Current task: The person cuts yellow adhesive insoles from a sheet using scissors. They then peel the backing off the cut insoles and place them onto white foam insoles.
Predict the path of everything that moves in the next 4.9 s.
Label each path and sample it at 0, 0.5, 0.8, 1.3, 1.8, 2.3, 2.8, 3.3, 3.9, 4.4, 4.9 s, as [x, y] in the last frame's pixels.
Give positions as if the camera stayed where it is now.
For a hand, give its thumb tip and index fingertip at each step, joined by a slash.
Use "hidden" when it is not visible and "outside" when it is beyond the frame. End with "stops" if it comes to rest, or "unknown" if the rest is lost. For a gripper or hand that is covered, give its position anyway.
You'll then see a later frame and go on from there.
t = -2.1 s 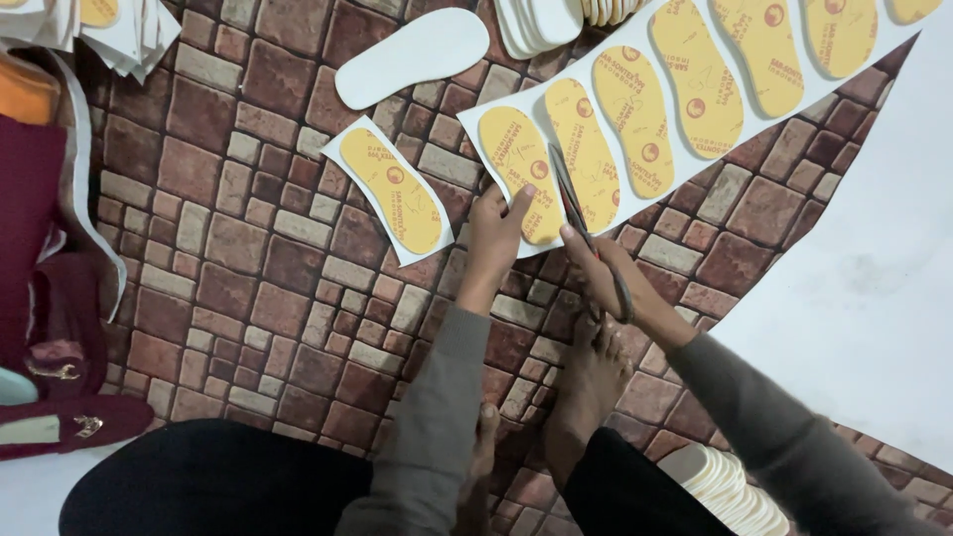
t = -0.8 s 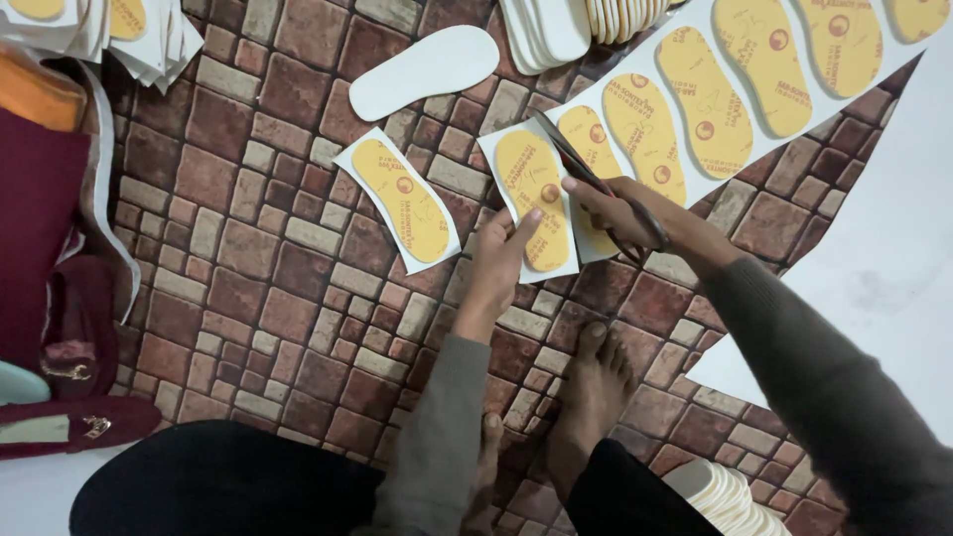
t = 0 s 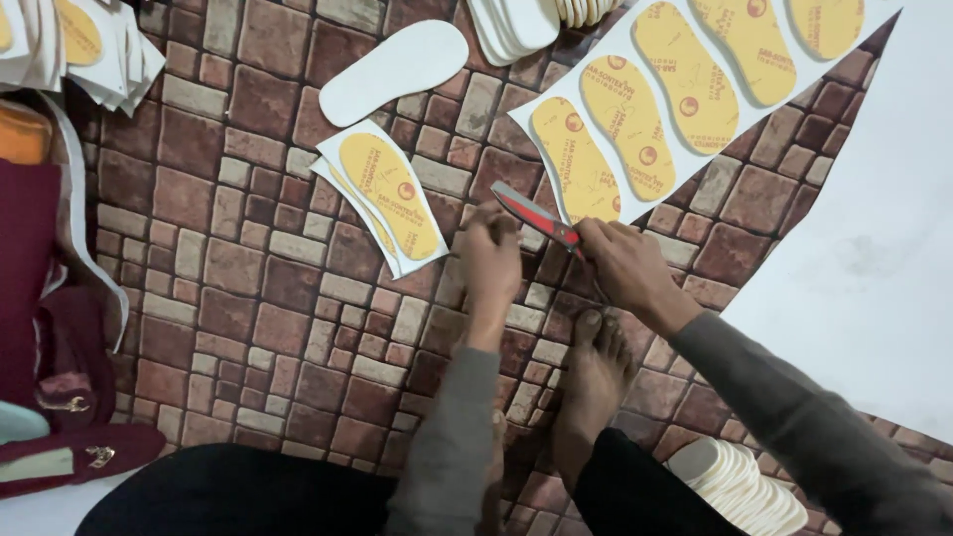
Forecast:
red-handled scissors: [563, 234] [585, 252] [585, 318] [585, 266] [589, 245] [592, 231] [577, 209] [574, 183] [574, 241] [592, 305] [584, 265]
white sheet of yellow insoles: [688, 86] [676, 101] [665, 113] [668, 108] [667, 103] [665, 107] [668, 105] [675, 108] [695, 98] [660, 110] [662, 117]
cut yellow insole piece: hidden hidden hidden hidden hidden hidden hidden [532, 207] [384, 190] [391, 195] [391, 195]
left hand: [505, 223]/[508, 210] [581, 199]/[564, 197] [538, 182]/[530, 188] [546, 179]/[536, 184] [539, 186]/[530, 185] [530, 195]/[523, 189] [537, 202]/[538, 198] [539, 214]/[542, 207] [454, 201]/[438, 194] [558, 176]/[543, 180] [559, 178]/[543, 170]
right hand: [585, 262]/[591, 246] [564, 287]/[578, 266] [561, 303]/[553, 326] [574, 266]/[567, 318] [583, 258]/[578, 284] [578, 238]/[607, 279] [529, 203]/[560, 257] [528, 180]/[561, 234] [592, 265]/[603, 251] [569, 320]/[567, 340] [559, 269]/[554, 306]

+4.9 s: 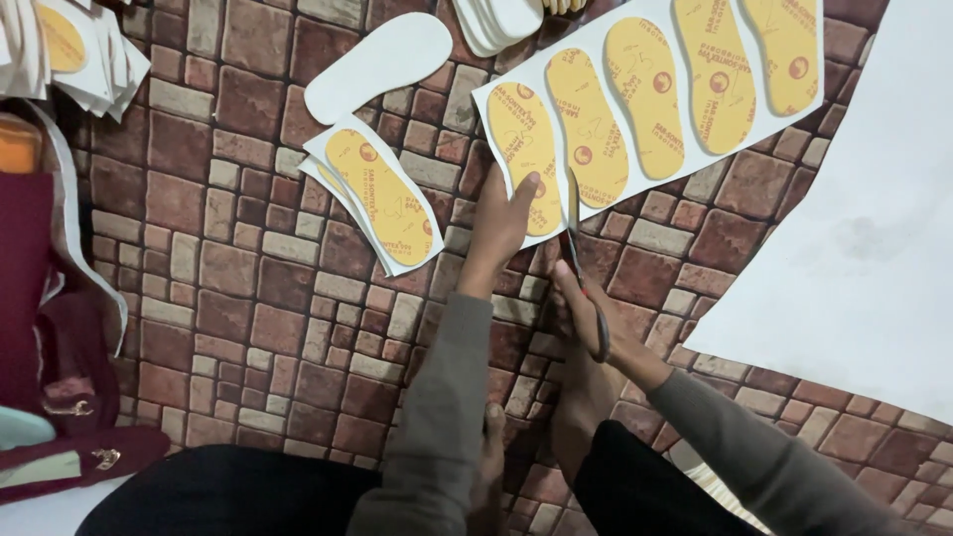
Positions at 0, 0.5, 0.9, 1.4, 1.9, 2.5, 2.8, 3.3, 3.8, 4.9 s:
red-handled scissors: [576, 258] [577, 238] [577, 226] [584, 211] [591, 194] [585, 164] [589, 159] [582, 216] [604, 225] [608, 242]
white sheet of yellow insoles: [648, 104] [645, 108] [642, 113] [641, 113] [640, 116] [639, 112] [643, 108] [677, 94] [655, 118] [664, 116]
cut yellow insole piece: hidden hidden hidden hidden hidden hidden [519, 178] [367, 163] [377, 186] [377, 186]
left hand: [545, 170]/[530, 163] [540, 181]/[530, 173] [536, 183]/[530, 177] [535, 184]/[529, 176] [528, 189]/[524, 184] [531, 191]/[532, 184] [526, 192]/[524, 184] [400, 196]/[355, 183] [594, 192]/[577, 195] [584, 158]/[579, 166]
right hand: [551, 263]/[548, 300] [562, 237]/[556, 280] [563, 222]/[563, 271] [570, 214]/[579, 254] [568, 177]/[585, 225] [558, 161]/[592, 205] [558, 157]/[600, 201] [576, 248]/[592, 227] [566, 271]/[588, 253] [595, 245]/[577, 279]

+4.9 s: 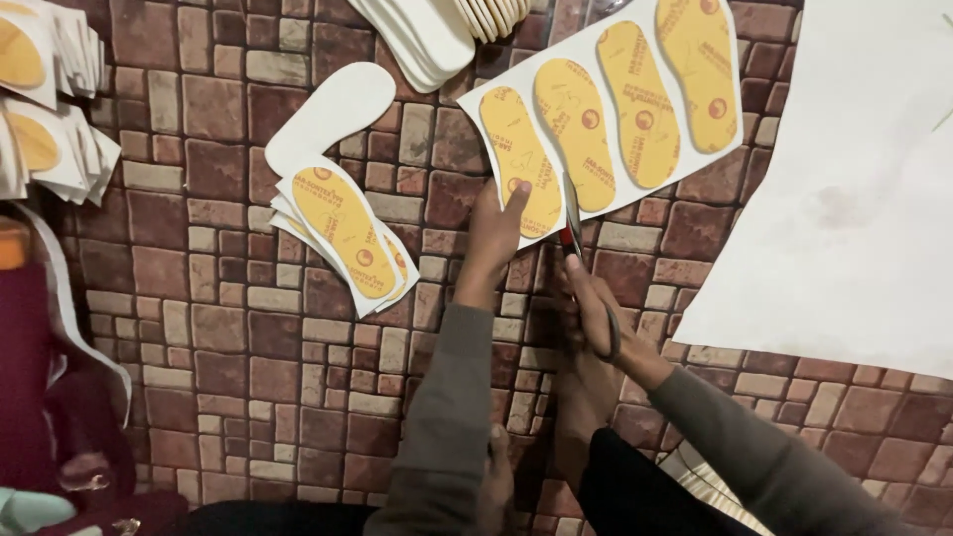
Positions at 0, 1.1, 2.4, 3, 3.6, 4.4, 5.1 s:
red-handled scissors: [575, 253] [576, 223] [557, 180] [567, 243] [577, 247] [561, 255] [562, 244]
white sheet of yellow insoles: [608, 125] [602, 146] [610, 155] [634, 145] [636, 145] [573, 125] [574, 138]
left hand: [532, 179]/[530, 186] [521, 196]/[522, 197] [522, 212]/[530, 212] [369, 247]/[317, 240] [565, 224]/[560, 250] [532, 161]/[513, 168] [531, 174]/[515, 183]
right hand: [561, 259]/[552, 293] [553, 216]/[570, 260] [511, 171]/[531, 219] [567, 274]/[574, 251] [580, 284]/[587, 259] [552, 265]/[530, 286] [547, 237]/[550, 282]

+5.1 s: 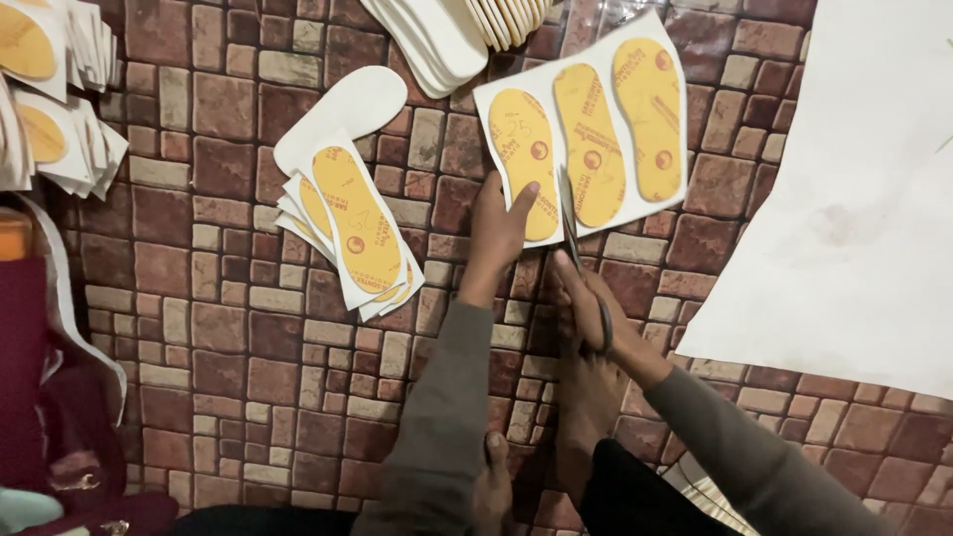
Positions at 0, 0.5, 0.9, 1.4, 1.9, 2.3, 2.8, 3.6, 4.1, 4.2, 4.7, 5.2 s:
red-handled scissors: [572, 250] [570, 233] [577, 204] [588, 176] [591, 164] [596, 170] [571, 245] [594, 294] [606, 245] [605, 247] [607, 232] [614, 226]
white sheet of yellow insoles: [587, 144] [584, 152] [584, 150] [596, 155] [593, 153] [628, 163] [624, 165] [583, 124] [590, 130] [589, 131] [585, 139] [589, 155]
cut yellow insole piece: hidden hidden hidden hidden [529, 186] [510, 183] [466, 174] stops
left hand: [543, 179]/[526, 188] [540, 184]/[526, 192] [542, 190]/[530, 194] [544, 200]/[535, 200] [535, 201]/[531, 199] [521, 210]/[499, 194] [496, 221]/[492, 194] [574, 167]/[565, 181] [575, 168]/[569, 180] [570, 168]/[567, 178] [570, 177]/[564, 186] [561, 190]/[549, 195]
right hand: [558, 242]/[559, 287] [550, 222]/[554, 276] [564, 201]/[567, 253] [577, 177]/[583, 222] [566, 167]/[582, 211] [577, 187]/[591, 234] [577, 278]/[587, 254] [580, 288]/[563, 315] [592, 251]/[583, 299] [594, 259]/[585, 307] [600, 248]/[600, 294] [582, 227]/[585, 280]

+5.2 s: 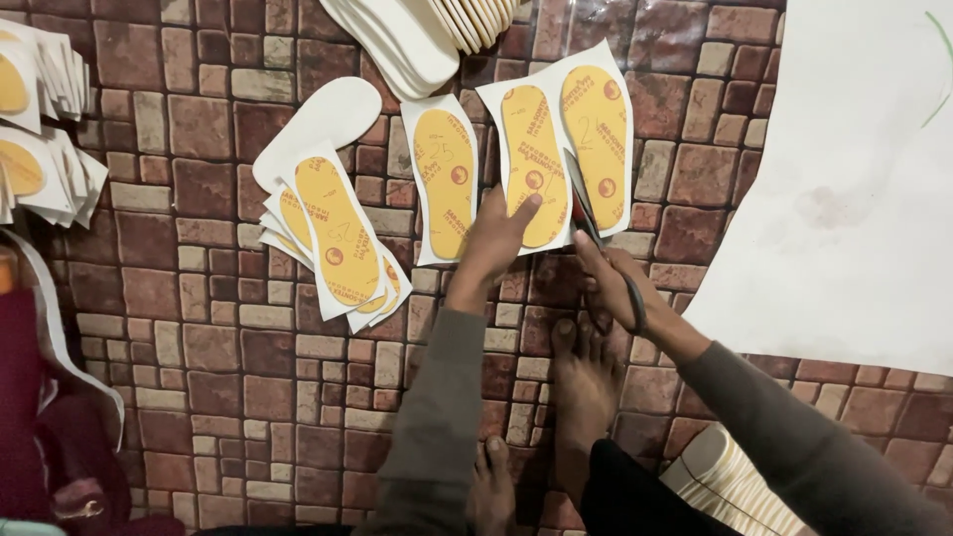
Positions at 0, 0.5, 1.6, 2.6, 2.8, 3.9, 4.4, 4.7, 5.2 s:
red-handled scissors: [590, 226] [586, 214] [579, 182] [652, 186] [651, 195] [630, 176] stops
white sheet of yellow insoles: [566, 155] [567, 164] [569, 173] [620, 163] [560, 142] hidden hidden hidden hidden
cut yellow insole piece: hidden hidden hidden [585, 174] [598, 175] [430, 180] [338, 221] hidden hidden
stack of cut yellow insole pieces: [334, 252] [334, 252] [334, 252] [334, 252] [334, 252] [334, 252] [334, 252] [340, 234] [288, 233]
left hand: [540, 192]/[529, 196] [543, 207]/[543, 205] [545, 218]/[551, 208] [589, 222]/[572, 207] [604, 204]/[566, 179] [446, 205]/[408, 191] [328, 234]/[282, 230] [302, 250]/[291, 271] [289, 305]/[219, 262]
right hand: [561, 228]/[570, 280] [556, 203]/[570, 267] [548, 187]/[563, 242] [580, 195]/[606, 189] [608, 209]/[642, 191] [416, 200]/[435, 164] [338, 221]/[358, 186] [309, 271]/[322, 212] [284, 302]/[197, 193]

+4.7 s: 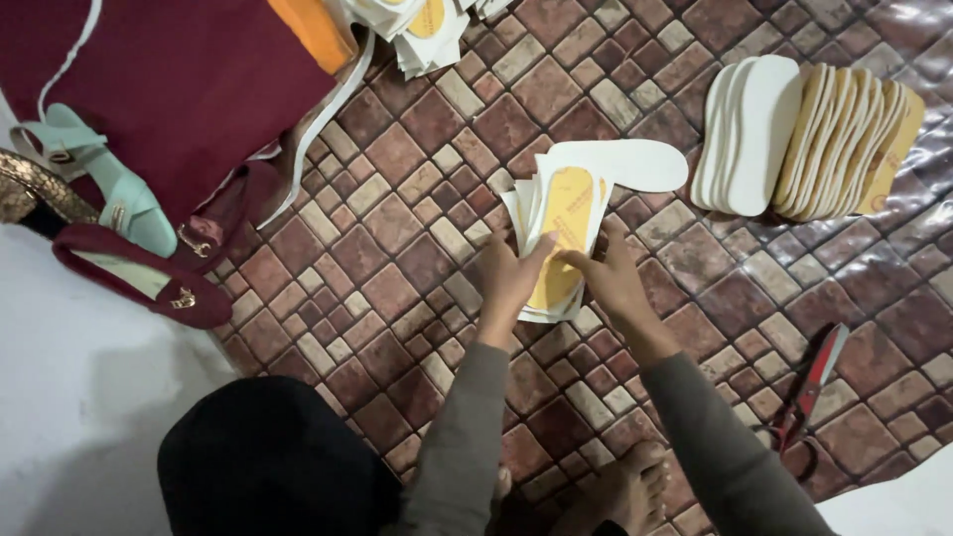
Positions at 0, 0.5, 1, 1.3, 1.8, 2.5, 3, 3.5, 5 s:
stack of cut yellow insole pieces: [561, 238] [587, 223] [562, 198] [533, 136] [500, 51] [471, 89] stops
left hand: [563, 235]/[514, 233] [574, 276]/[540, 203] [569, 235]/[537, 209] [514, 151]/[485, 127] [482, 65]/[464, 50] [707, 190]/[724, 157] [867, 427]/[910, 410] [837, 494]/[893, 461] outside
right hand: [550, 252]/[585, 219] [564, 268]/[620, 166] [542, 238]/[569, 186] [517, 147]/[539, 143] [463, 47]/[496, 60] [738, 160]/[742, 148] [913, 418]/[917, 409] [852, 486]/[904, 490] outside

